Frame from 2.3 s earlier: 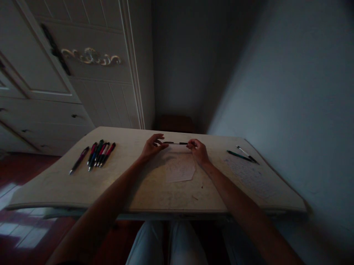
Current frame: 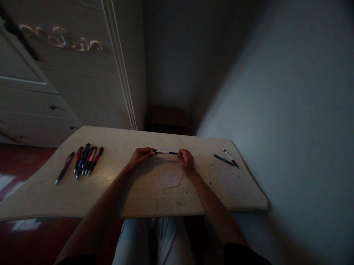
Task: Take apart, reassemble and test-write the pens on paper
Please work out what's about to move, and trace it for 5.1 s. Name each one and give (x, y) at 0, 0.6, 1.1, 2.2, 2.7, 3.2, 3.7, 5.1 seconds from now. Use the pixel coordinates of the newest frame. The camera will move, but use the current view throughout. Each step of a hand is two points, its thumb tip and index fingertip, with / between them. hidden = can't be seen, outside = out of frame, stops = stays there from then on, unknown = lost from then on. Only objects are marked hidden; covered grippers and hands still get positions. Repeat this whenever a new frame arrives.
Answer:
black and white pen: (166, 152) (166, 155) (166, 154) (167, 155) (151, 159) (137, 160) (140, 162) (135, 178)
left hand: (156, 153)/(157, 153) (155, 156)/(156, 158) (154, 151)/(156, 157) (156, 154)/(157, 157) (145, 145)/(147, 151) (130, 146)/(130, 156) (131, 147)/(132, 156) (126, 164)/(129, 172)
right hand: (179, 153)/(177, 156) (177, 155)/(176, 159) (177, 157)/(176, 162) (179, 154)/(180, 161) (179, 155)/(177, 161) (176, 157)/(175, 163) (175, 157)/(175, 164) (186, 168)/(182, 170)

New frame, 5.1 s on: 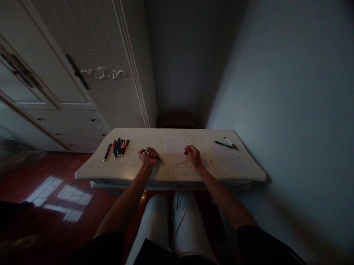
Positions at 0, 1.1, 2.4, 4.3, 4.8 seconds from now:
black and white pen: (152, 156) (172, 170) (189, 162) hidden hidden
left hand: (145, 146)/(147, 151) (172, 159)/(175, 161) (160, 161)/(165, 153) (161, 160)/(165, 157) (161, 158)/(164, 156)
right hand: (187, 146)/(186, 150) (171, 176)/(171, 173) (181, 159)/(181, 159) unknown

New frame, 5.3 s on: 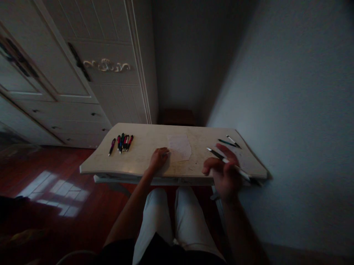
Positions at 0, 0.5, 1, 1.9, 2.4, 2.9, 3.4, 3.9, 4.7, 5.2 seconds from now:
black and white pen: (233, 166) (183, 149) stops
left hand: (166, 155)/(169, 152) (168, 154)/(169, 151) (170, 156)/(170, 152) (173, 159)/(169, 152) (170, 162)/(172, 161) stops
right hand: (224, 160)/(210, 149) (176, 151)/(177, 150) (175, 149)/(175, 152) (174, 152)/(173, 154) (175, 151)/(174, 152) (175, 151)/(175, 154) (175, 153)/(174, 154) (174, 154)/(173, 154) (175, 152)/(175, 154) (176, 151)/(176, 153)

